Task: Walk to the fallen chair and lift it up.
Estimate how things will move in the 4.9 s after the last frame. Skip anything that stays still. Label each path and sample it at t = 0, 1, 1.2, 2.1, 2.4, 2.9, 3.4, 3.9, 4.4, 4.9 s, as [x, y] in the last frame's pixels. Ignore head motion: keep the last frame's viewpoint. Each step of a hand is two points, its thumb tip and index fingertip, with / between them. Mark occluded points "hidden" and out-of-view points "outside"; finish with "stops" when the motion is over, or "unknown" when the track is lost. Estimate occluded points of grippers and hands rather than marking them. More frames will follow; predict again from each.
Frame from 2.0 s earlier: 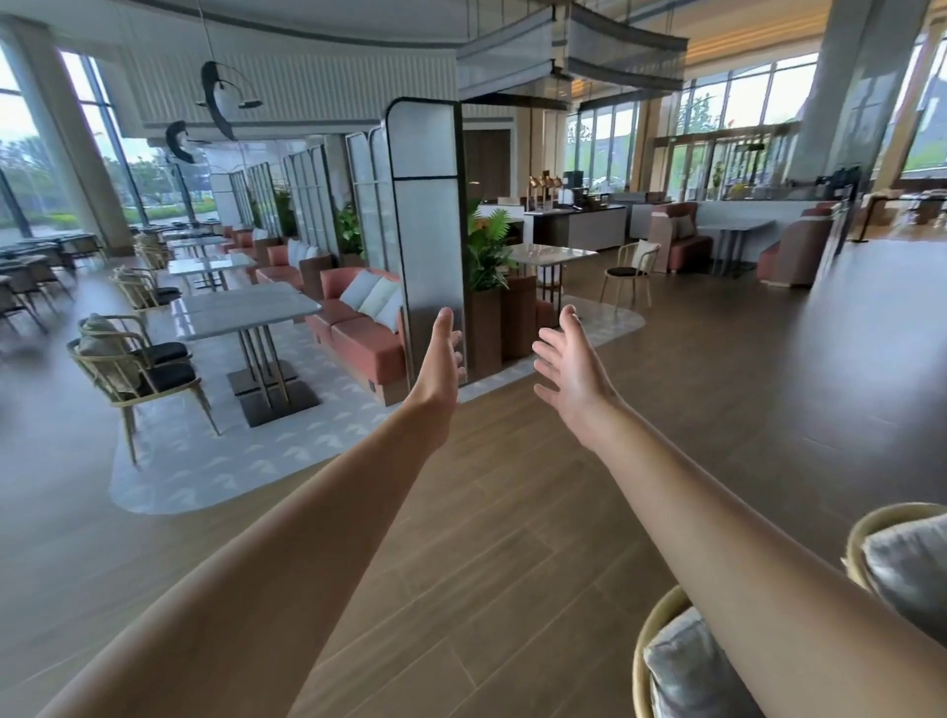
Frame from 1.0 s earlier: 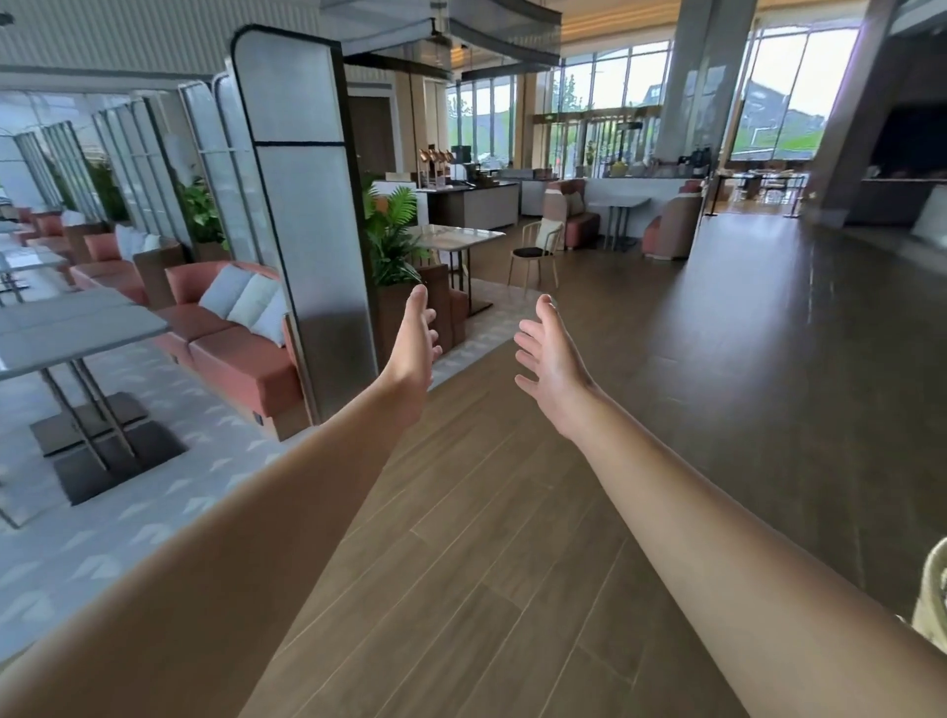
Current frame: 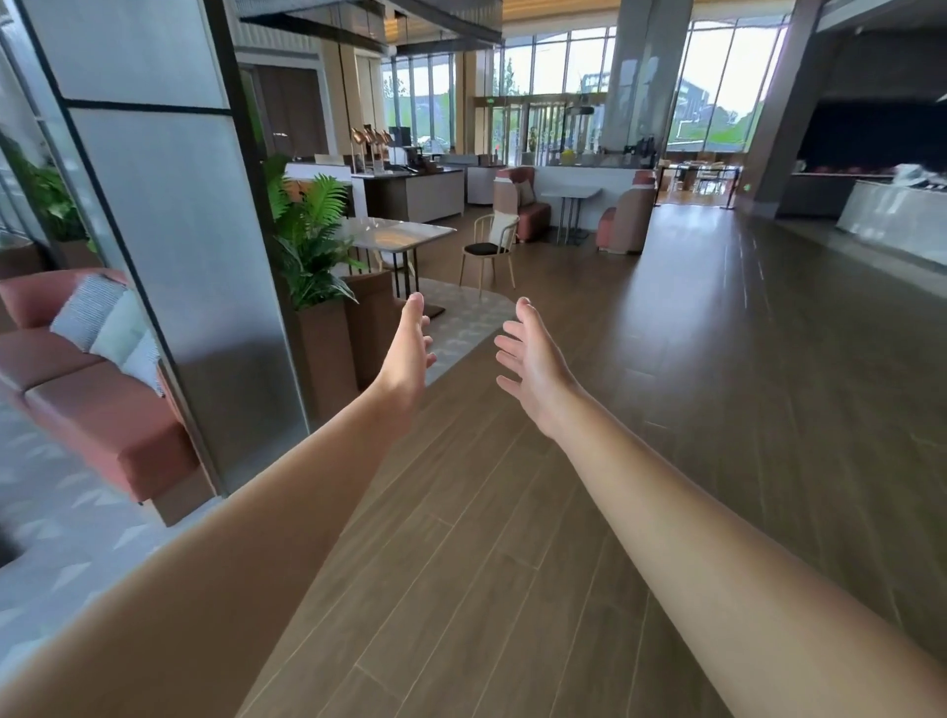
left hand: [420, 299]/[429, 315] [491, 204]/[492, 220] [484, 202]/[483, 217] [519, 194]/[523, 205] [536, 185]/[539, 195] [538, 182]/[540, 192] [561, 176]/[565, 185] [589, 169]/[591, 177] [580, 175]/[581, 182] [570, 173]/[572, 179]
right hand: [516, 301]/[504, 319] [534, 204]/[524, 221] [526, 204]/[517, 219] [547, 192]/[543, 204] [564, 185]/[558, 195] [566, 184]/[563, 194] [586, 178]/[583, 187] [609, 170]/[604, 178] [595, 174]/[591, 181] [586, 173]/[582, 179]

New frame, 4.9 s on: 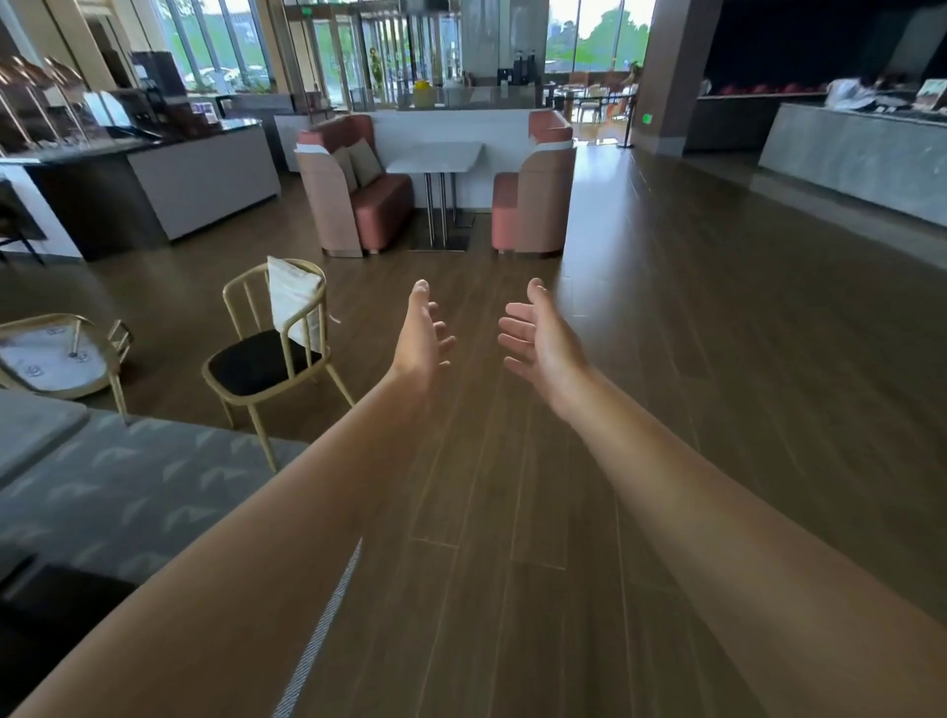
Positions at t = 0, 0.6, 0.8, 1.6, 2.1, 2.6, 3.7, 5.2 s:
left hand: [423, 284]/[442, 301] [384, 192]/[392, 212] [368, 178]/[373, 197] [362, 151]/[367, 166] [366, 131]/[368, 144] [347, 134]/[350, 146] [282, 125]/[283, 137] [133, 128]/[131, 140]
right hand: [527, 283]/[501, 306] [441, 191]/[426, 211] [420, 178]/[408, 197] [404, 150]/[395, 166] [400, 129]/[392, 143] [378, 129]/[372, 142] [302, 118]/[297, 131] [152, 127]/[147, 139]

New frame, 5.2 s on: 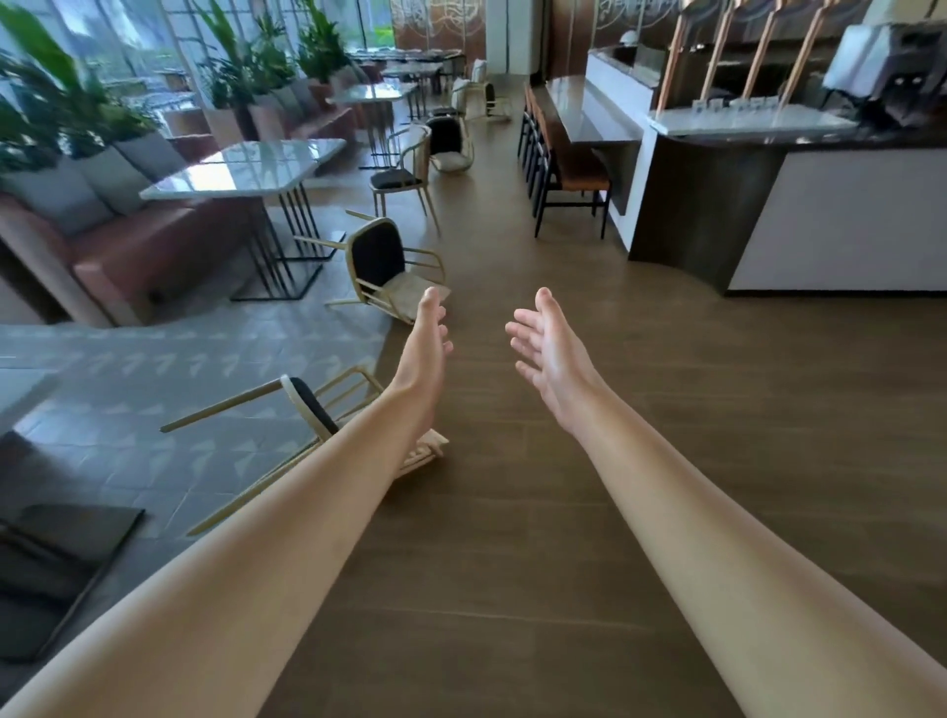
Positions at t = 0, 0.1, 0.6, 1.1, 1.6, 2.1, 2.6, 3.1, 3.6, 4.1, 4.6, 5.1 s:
left hand: [431, 287]/[444, 301] [419, 267]/[429, 282] [389, 227]/[393, 242] [420, 177]/[426, 193] [424, 168]/[427, 185] [357, 220]/[360, 236] [343, 273]/[352, 282] [357, 353]/[359, 362] [378, 398]/[381, 406] [382, 402]/[387, 406] [392, 400]/[394, 402] [380, 396]/[388, 396]
right hand: [540, 292]/[515, 310] [524, 266]/[504, 287] [464, 220]/[453, 243] [473, 172]/[465, 195] [466, 160]/[455, 181] [395, 204]/[388, 226] [374, 254]/[372, 273] [388, 331]/[387, 345] [398, 378]/[394, 389] [399, 391]/[397, 398] [402, 395]/[398, 403] [393, 384]/[390, 395]

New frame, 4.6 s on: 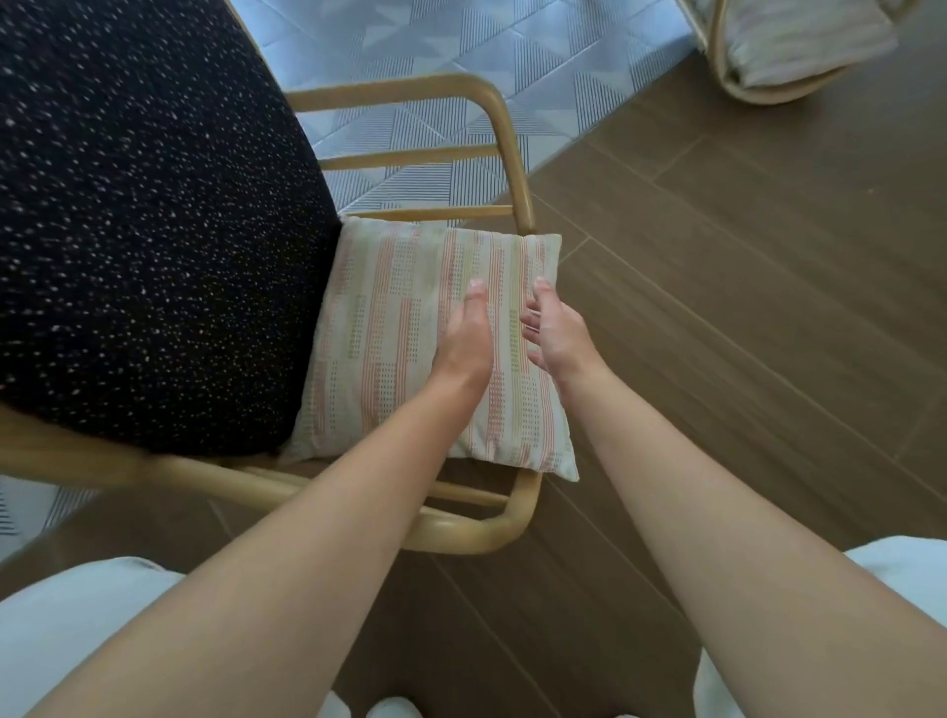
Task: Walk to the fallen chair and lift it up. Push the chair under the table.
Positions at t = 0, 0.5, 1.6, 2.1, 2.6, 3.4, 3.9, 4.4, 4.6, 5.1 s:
left hand: [479, 277]/[494, 283] [432, 235]/[474, 254] unknown
right hand: [533, 278]/[502, 296] [522, 217]/[486, 251] outside outside [573, 246]/[563, 274] [523, 313]/[529, 338] [524, 317]/[525, 332] [518, 318]/[521, 326] [514, 328]/[517, 333] [511, 332]/[511, 332]

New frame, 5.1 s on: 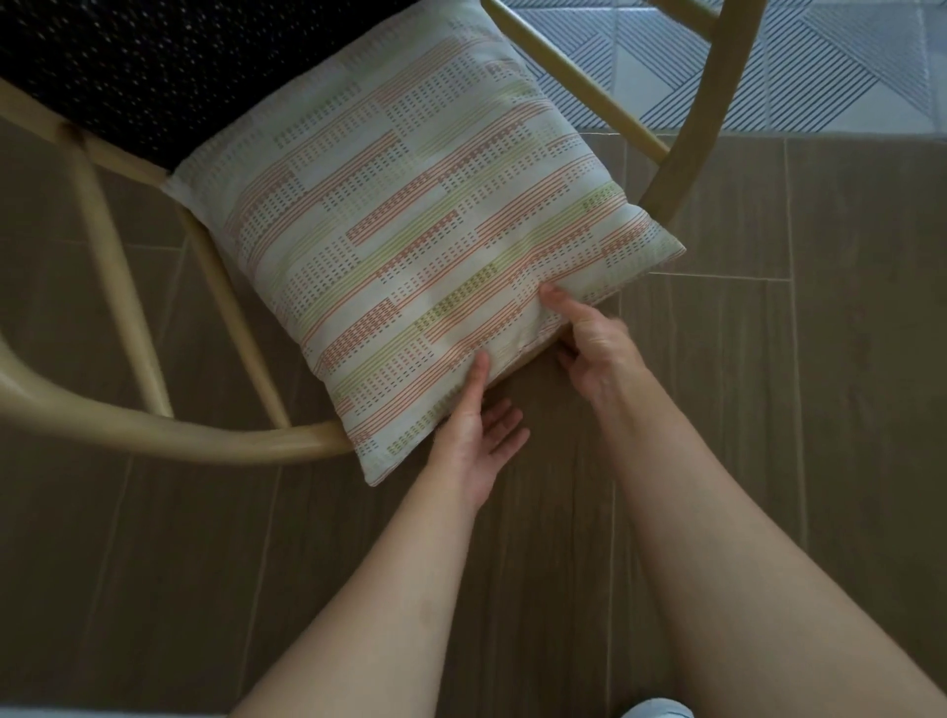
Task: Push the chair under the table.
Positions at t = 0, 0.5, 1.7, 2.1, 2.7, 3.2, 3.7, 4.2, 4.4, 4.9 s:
wooden armchair with black seat and striped cushion: [326, 104] [326, 104] outside hidden hidden hidden hidden hidden hidden hidden
left hand: [492, 353]/[488, 385] [468, 346]/[477, 372] outside/[27, 373] unknown
right hand: [534, 289]/[553, 295] [510, 284]/[536, 302] outside/[305, 228] unknown

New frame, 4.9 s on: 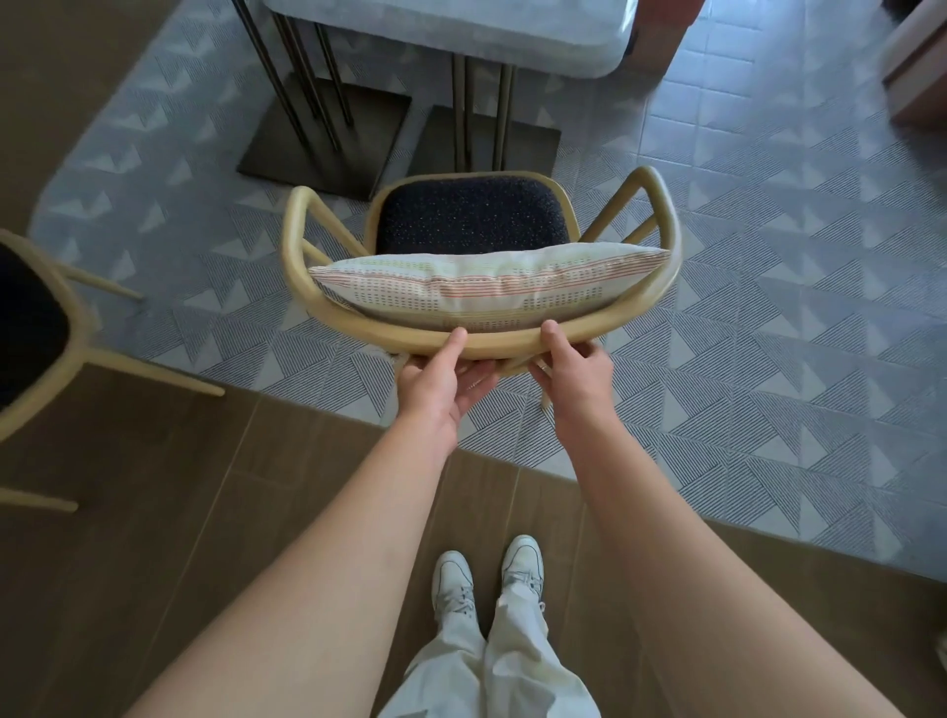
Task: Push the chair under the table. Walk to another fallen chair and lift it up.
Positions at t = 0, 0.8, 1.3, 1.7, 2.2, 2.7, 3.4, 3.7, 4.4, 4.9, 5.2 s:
wooden armchair with black seat and striped cushion: [476, 259] [518, 236] [518, 236] [518, 236] [518, 236] [518, 236] hidden hidden hidden hidden hidden
left hand: [468, 335]/[458, 346] outside unknown
right hand: [540, 325]/[550, 331] outside unknown

